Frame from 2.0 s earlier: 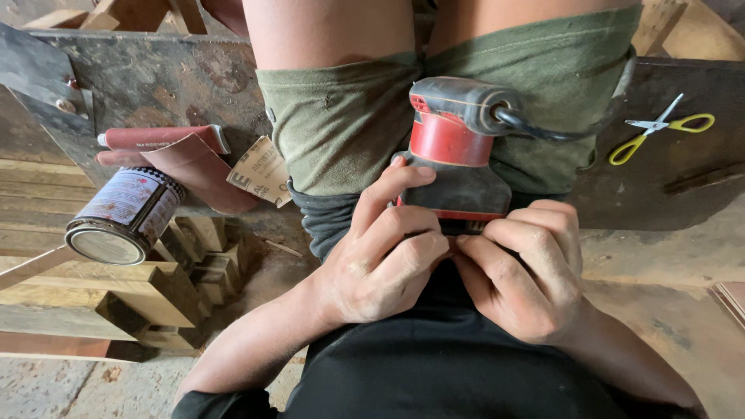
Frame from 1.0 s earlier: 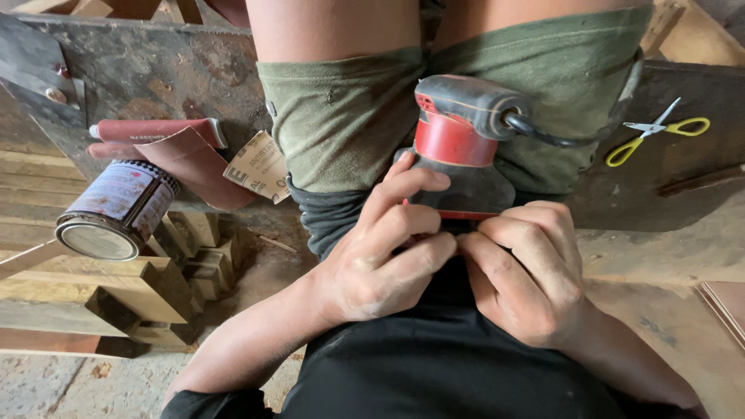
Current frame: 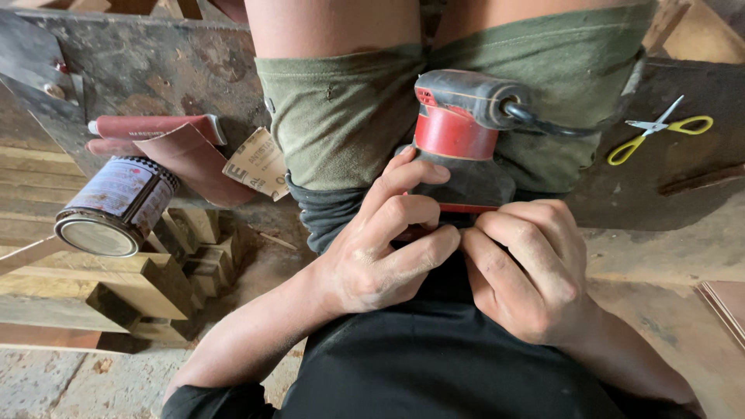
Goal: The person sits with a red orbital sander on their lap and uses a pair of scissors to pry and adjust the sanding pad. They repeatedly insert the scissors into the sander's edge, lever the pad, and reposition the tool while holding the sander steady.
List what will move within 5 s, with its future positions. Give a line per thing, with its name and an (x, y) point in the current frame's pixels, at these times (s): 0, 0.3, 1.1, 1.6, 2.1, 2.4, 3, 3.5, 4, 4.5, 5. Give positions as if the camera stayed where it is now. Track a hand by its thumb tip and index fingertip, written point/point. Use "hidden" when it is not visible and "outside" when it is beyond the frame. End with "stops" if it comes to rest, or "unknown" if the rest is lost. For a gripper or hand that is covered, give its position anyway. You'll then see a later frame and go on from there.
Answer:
red and black orbital sander: (455, 159) (459, 165) (458, 162) (462, 155) (465, 157) (465, 159) (465, 153) (462, 166) (463, 152) (446, 163) (436, 164)
green-handled scissors: hidden hidden hidden (669, 193) (639, 283) (624, 289) (631, 277) (628, 279) (633, 277) (617, 255) (642, 261)
left hand: (437, 247)/(454, 237) (437, 253)/(453, 249) (432, 259)/(468, 244) (458, 232)/(467, 233) (455, 240)/(465, 234) (455, 246)/(470, 234) (449, 255)/(477, 239) (464, 272)/(500, 246) (442, 243)/(484, 228) (429, 254)/(454, 234) (440, 256)/(404, 158)
right hand: (473, 241)/(466, 228) (595, 200)/(597, 188) (577, 162)/(579, 138) (654, 220)/(675, 212) (651, 312)/(700, 331) (649, 321)/(710, 340) (650, 311)/(708, 337) (656, 318)/(715, 342) (659, 305)/(712, 331) (654, 284)/(670, 272) (683, 285)/(678, 276)

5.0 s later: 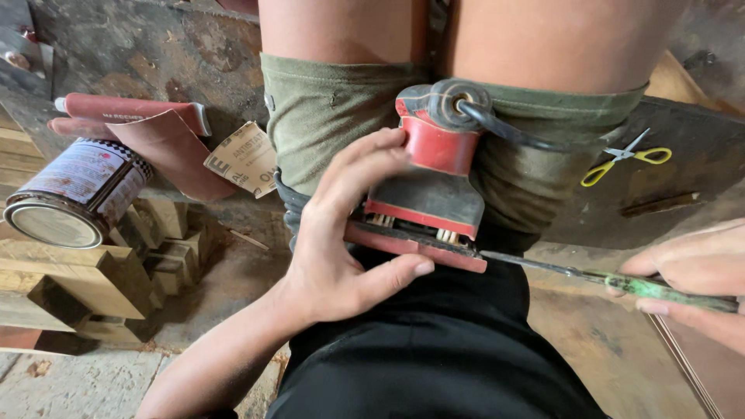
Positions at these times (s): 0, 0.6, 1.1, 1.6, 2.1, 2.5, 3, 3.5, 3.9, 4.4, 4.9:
green-handled scissors: (605, 279) (617, 297) (647, 298) (617, 298) (557, 293) (570, 296) (584, 304) (559, 304) (529, 299) (520, 293) (516, 295)
left hand: (428, 265)/(401, 167) (431, 269)/(414, 181) (435, 272)/(420, 191) (432, 267)/(416, 184) (422, 256)/(410, 178) (418, 257)/(414, 180) (423, 261)/(414, 184) (419, 257)/(409, 178) (415, 254)/(411, 177) (397, 234)/(405, 244) (401, 238)/(403, 239)
right hand: (639, 303)/(636, 295) (661, 321)/(667, 322) (741, 319)/outside (673, 319)/(699, 310) (600, 306)/(615, 310) (605, 312)/(607, 286) (615, 338)/(611, 298) (577, 323)/(582, 294) (544, 309)/(552, 286) (532, 302)/(539, 283) (523, 302)/(532, 285)

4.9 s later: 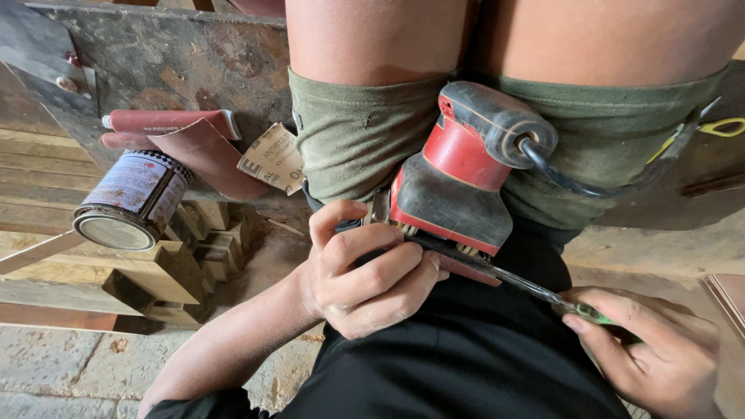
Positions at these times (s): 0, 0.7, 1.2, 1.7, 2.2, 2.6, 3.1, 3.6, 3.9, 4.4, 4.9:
left hand: (434, 255)/(436, 261) (422, 262)/(439, 260) (429, 271)/(434, 263) (444, 278)/(439, 261) (445, 283)/(421, 266) (449, 273)/(427, 257) (445, 276)/(428, 257) (450, 274)/(425, 242) (447, 277)/(441, 266) (444, 281)/(443, 268) (446, 272)/(445, 258)
right hand: (568, 310)/(579, 294) (558, 310)/(568, 291) stops

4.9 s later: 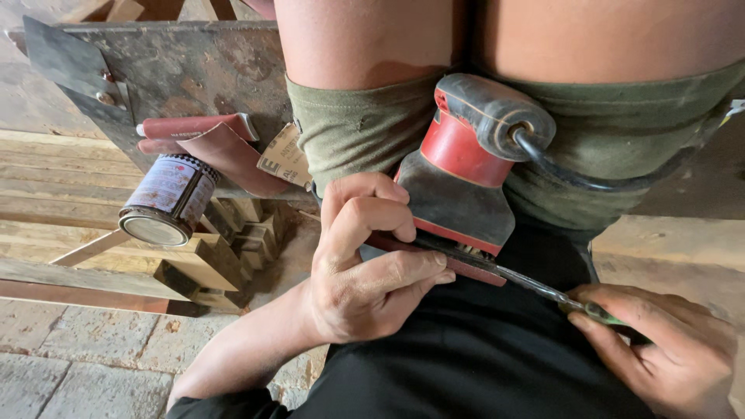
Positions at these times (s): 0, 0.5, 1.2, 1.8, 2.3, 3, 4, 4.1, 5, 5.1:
green-handled scissors: (570, 303) (567, 303) (555, 302) stops
left hand: (447, 272)/(440, 260) (437, 275)/(454, 271) (434, 287)/(455, 262) (461, 258)/(459, 279) (458, 265)/(462, 268) (470, 273)/(476, 271) (474, 269)/(471, 261) (469, 272)/(468, 251) (480, 260)/(464, 265) (479, 262)/(462, 266)
right hand: (575, 311)/(584, 292) (575, 314)/(584, 291) (562, 318)/(567, 293) (563, 317)/(572, 289) stops

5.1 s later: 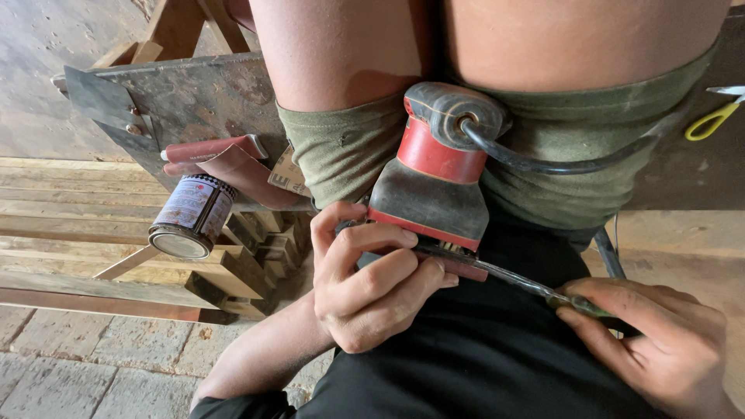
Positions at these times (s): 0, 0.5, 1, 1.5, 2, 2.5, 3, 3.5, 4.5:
red and black orbital sander: (438, 178) (438, 178) (438, 178) (439, 172) (430, 178) (435, 177) (469, 176) (462, 175) (451, 140)
green-handled scissors: (558, 298) (559, 298) (563, 293) (559, 288) (623, 278) hidden hidden hidden hidden
left hand: (460, 263)/(437, 268) (472, 268)/(441, 269) (459, 272)/(437, 268) (455, 261)/(438, 256) (408, 268)/(388, 236) (394, 255)/(367, 222) (433, 285)/(451, 274) (436, 271)/(449, 257) (413, 183)/(392, 172)
right hand: (566, 314)/(573, 286) (567, 314)/(573, 287) (571, 306)/(582, 279) (567, 297)/(572, 277) (630, 280)/(615, 274) (600, 156)/(603, 134) (492, 274)/(522, 269) (469, 250)/(471, 251) (454, 201)/(475, 180)

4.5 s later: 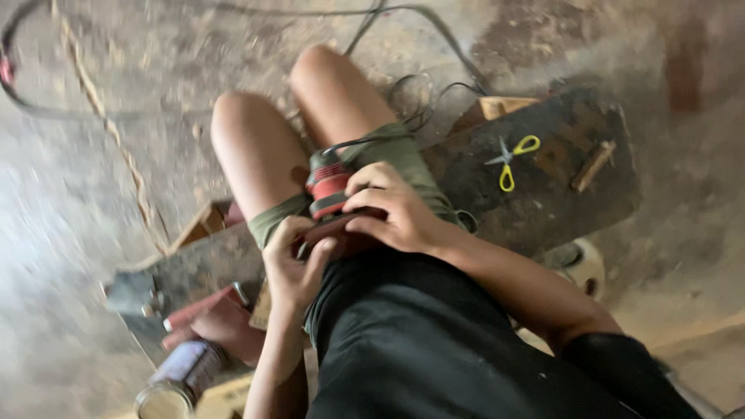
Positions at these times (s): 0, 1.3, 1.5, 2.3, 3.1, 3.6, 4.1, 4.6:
red and black orbital sander: (333, 198) (338, 197) (331, 195) (356, 172) (429, 148) (588, 132) (578, 134) (573, 136)
yellow-handled scissors: (510, 158) (510, 158) (510, 158) (510, 158) (510, 158) (510, 158) (510, 158) (494, 170)
left hand: (330, 239)/(315, 234) (344, 223)/(334, 210) (334, 218)/(326, 213) (318, 222)/(315, 169) (391, 103)/(398, 45) (435, 158)/(426, 111) (415, 154)/(412, 117) (414, 155)/(416, 115)
right hand: (349, 230)/(348, 207) (442, 192)/(438, 184) (441, 171)/(438, 167) (352, 128)/(346, 106) (464, 140)/(458, 102) (602, 114)/(668, 95) (550, 122)/(645, 106) (479, 182)/(494, 173)

